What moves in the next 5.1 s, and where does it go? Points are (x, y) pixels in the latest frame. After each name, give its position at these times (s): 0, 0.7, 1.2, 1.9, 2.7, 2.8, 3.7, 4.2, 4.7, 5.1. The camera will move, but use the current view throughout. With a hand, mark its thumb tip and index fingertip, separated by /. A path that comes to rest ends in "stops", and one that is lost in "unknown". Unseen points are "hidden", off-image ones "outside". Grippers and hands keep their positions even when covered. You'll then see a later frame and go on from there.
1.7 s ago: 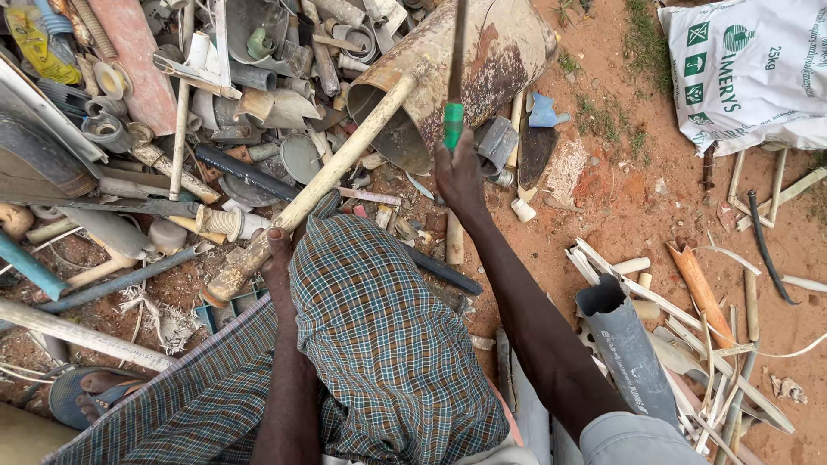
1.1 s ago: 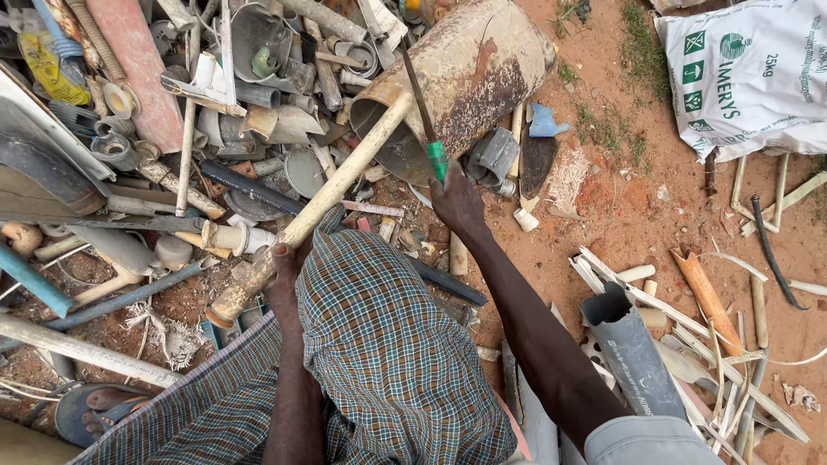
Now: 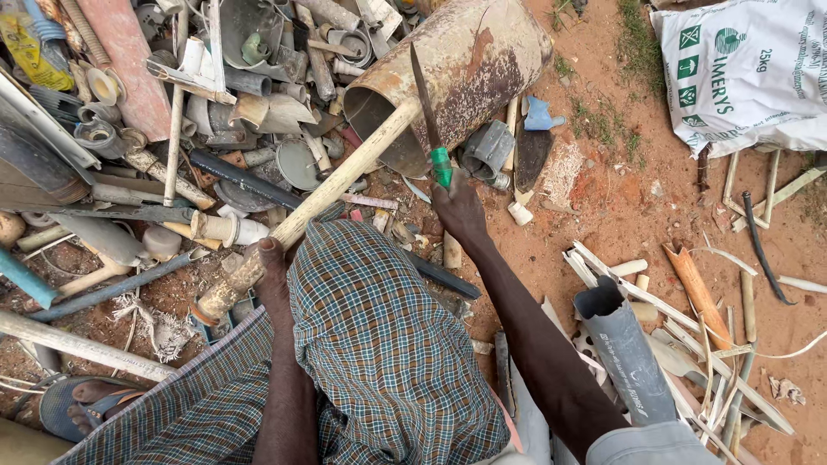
long stained cream plastic pipe: (310, 209) (311, 209) (314, 207) (320, 195) (314, 190) (313, 187) (316, 177) (315, 180) (300, 179) (286, 193)
large knife with green handle: (433, 133) (468, 88) (451, 88) (518, 72) (434, 101) (475, 73) (442, 93) (455, 85) (466, 89) (442, 124)
left hand: (268, 230)/(281, 235) (263, 245)/(276, 230) (266, 242)/(272, 233) (269, 240)/(284, 237) (270, 235)/(280, 226) (268, 239)/(281, 223) (280, 233)/(272, 228) (273, 234)/(273, 223) (242, 230)/(265, 212) (237, 225)/(249, 213)
right hand: (434, 173)/(446, 171) (464, 146)/(470, 142) (452, 141)/(466, 129) (468, 143)/(499, 106) (441, 158)/(463, 123) (462, 150)/(490, 116) (445, 159)/(461, 131) (454, 151)/(469, 125) (459, 150)/(472, 136) (449, 160)/(461, 153)

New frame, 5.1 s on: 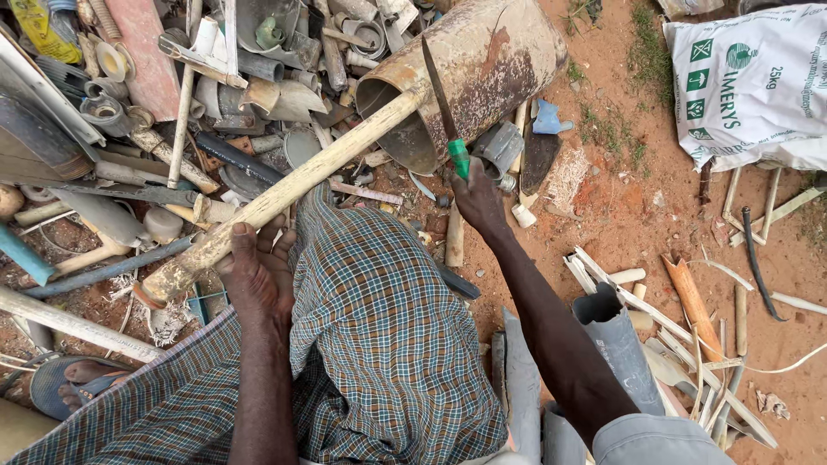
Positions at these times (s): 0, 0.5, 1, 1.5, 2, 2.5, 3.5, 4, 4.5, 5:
long stained cream plastic pipe: (289, 189) (287, 190) (282, 192) (278, 196) (285, 187) (292, 185) (273, 180) (276, 178) (282, 172) (274, 175)
large knife with green handle: (450, 127) (447, 121) (448, 116) (444, 130) (478, 116) (530, 114) (581, 93) (592, 72) (565, 71) (557, 58)
left hand: (238, 219)/(250, 207) (232, 220)/(245, 211) (229, 219)/(241, 210) (227, 217)/(232, 208) (219, 221)/(238, 201) (236, 216)/(237, 205) (229, 210)/(235, 184) (236, 207)/(224, 191) (240, 205)/(242, 198) (229, 207)/(210, 194)
right hand: (454, 163)/(466, 157) (450, 158)/(464, 149) (454, 155)/(471, 149) (459, 168)/(474, 165) (472, 169)/(485, 161) (469, 163)/(479, 158) (502, 142)/(514, 129) (518, 135)/(526, 126) (507, 143)/(515, 135) (516, 133)/(526, 117)

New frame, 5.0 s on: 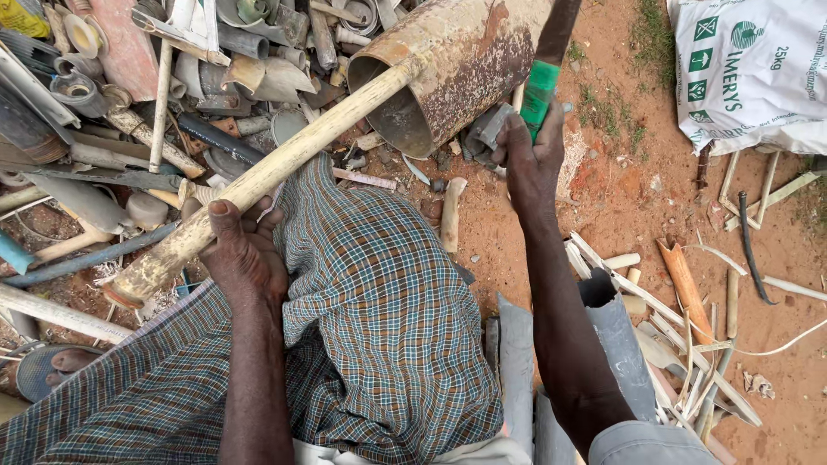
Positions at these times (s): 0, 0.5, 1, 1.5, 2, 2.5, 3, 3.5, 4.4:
long stained cream plastic pipe: (266, 177) (266, 180) (274, 177) (284, 191) (305, 194) (310, 188) (311, 165) (339, 183) (384, 179)
large knife with green handle: (549, 52) (510, 63) (510, 62) (478, 78) (480, 72) (439, 92) (439, 83) (456, 99) (447, 90)
left hand: (220, 210)/(202, 197) (232, 206)/(197, 194) (248, 204)/(217, 190) (261, 215)/(225, 201) (279, 223)/(248, 208) (292, 222)/(263, 208) (296, 225)/(267, 212) (306, 230)/(285, 208) (289, 287)/(283, 260)
right hand: (509, 129)/(519, 112) (492, 142)/(504, 124) (492, 141)/(506, 121) (477, 150)/(511, 115) (473, 141)/(517, 98) (454, 154)/(482, 108) (436, 162)/(458, 120) (445, 154)/(471, 112) (447, 146)/(473, 108)

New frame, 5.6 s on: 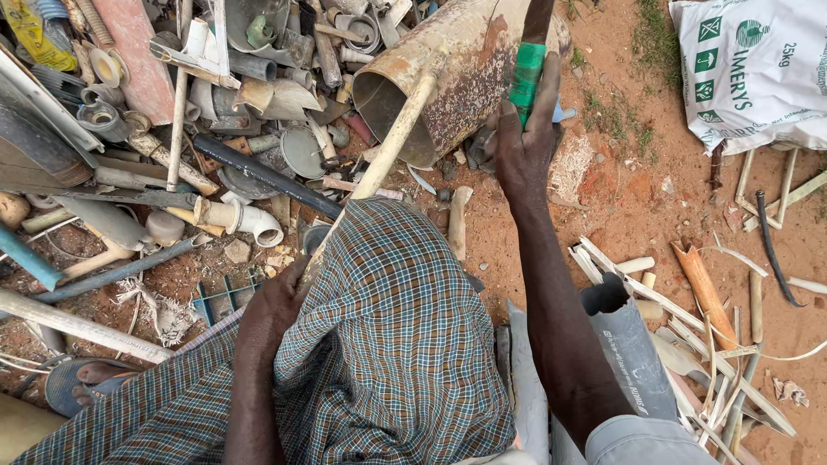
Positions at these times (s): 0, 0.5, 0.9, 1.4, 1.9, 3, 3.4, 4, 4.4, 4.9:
large knife with green handle: (534, 34) (499, 47) (439, 80) (440, 75) (447, 73) (448, 94) (448, 102) (460, 99) (470, 88) (472, 94)
left hand: (314, 280)/(309, 260) (316, 267)/(304, 259) (315, 266)/(313, 258) (315, 265)/(314, 264) (318, 268)/(316, 267) (318, 267)/(305, 250) (326, 266)/(305, 244) (322, 272)/(297, 262) (318, 273)/(293, 250) (303, 270)/(280, 250)
right hand: (501, 112)/(543, 72) (484, 122)/(518, 76) (452, 140)/(470, 97) (449, 134)/(466, 90) (449, 135)/(470, 91) (464, 137)/(481, 90) (457, 148)/(473, 103) (462, 152)/(479, 111) (481, 132)/(494, 101) (483, 128)/(495, 95)

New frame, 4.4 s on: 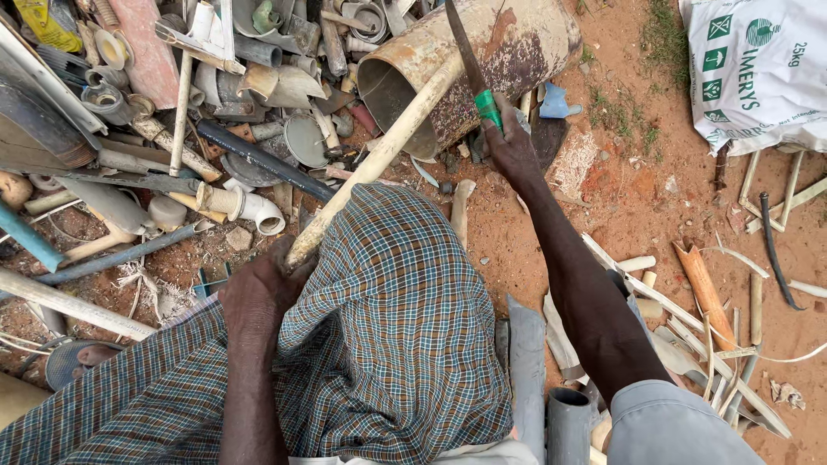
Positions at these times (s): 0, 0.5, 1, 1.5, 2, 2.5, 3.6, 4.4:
long stained cream plastic pipe: (373, 164) (367, 172) (371, 166) (365, 171) (373, 166) (377, 147) (374, 155) (355, 158)
large knife with green handle: (476, 80) (477, 86) (454, 89) (455, 82) (444, 93) (412, 104) (453, 89) (448, 84)
left hand: (319, 264)/(293, 240) (304, 261)/(281, 239) (311, 256)/(285, 237) (317, 255)/(290, 237) (318, 250)/(295, 234) (327, 241)/(314, 232) (330, 240)/(301, 216) (309, 238)/(285, 220)
right hand: (486, 125)/(500, 94) (487, 121)/(500, 88) (460, 131)/(466, 96) (465, 116)/(473, 81) (458, 111)/(465, 70) (435, 120)/(435, 81) (470, 99)/(477, 57) (477, 104)/(480, 64)

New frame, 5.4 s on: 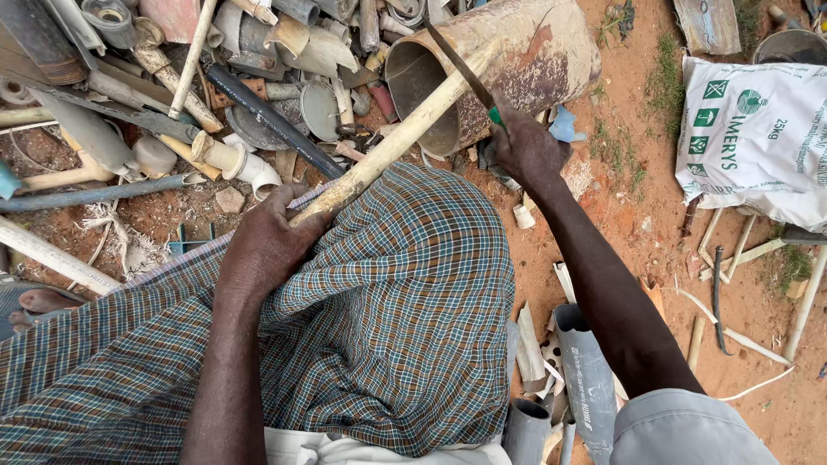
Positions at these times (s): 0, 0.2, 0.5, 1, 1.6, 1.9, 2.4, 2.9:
long stained cream plastic pipe: (394, 143) (379, 144) (377, 144) (398, 147) (395, 148) (398, 140) (392, 148) (380, 145)
large knife with green handle: (482, 94) (491, 68) (502, 69) (482, 101) (475, 103) (526, 100) (473, 249) (568, 126)
left hand: (324, 221)/(298, 196) (324, 221)/(294, 194) (323, 225)/(292, 191) (329, 230)/(299, 194) (329, 231)/(304, 197) (331, 232)/(300, 202) (317, 240)/(293, 219) (303, 251)/(274, 226)
right hand: (493, 110)/(503, 70) (500, 106)/(508, 68) (510, 114)/(517, 79) (504, 119)/(509, 81) (495, 129)/(502, 93) (529, 135)/(541, 103) (481, 270)/(479, 253) (535, 149)/(525, 140)

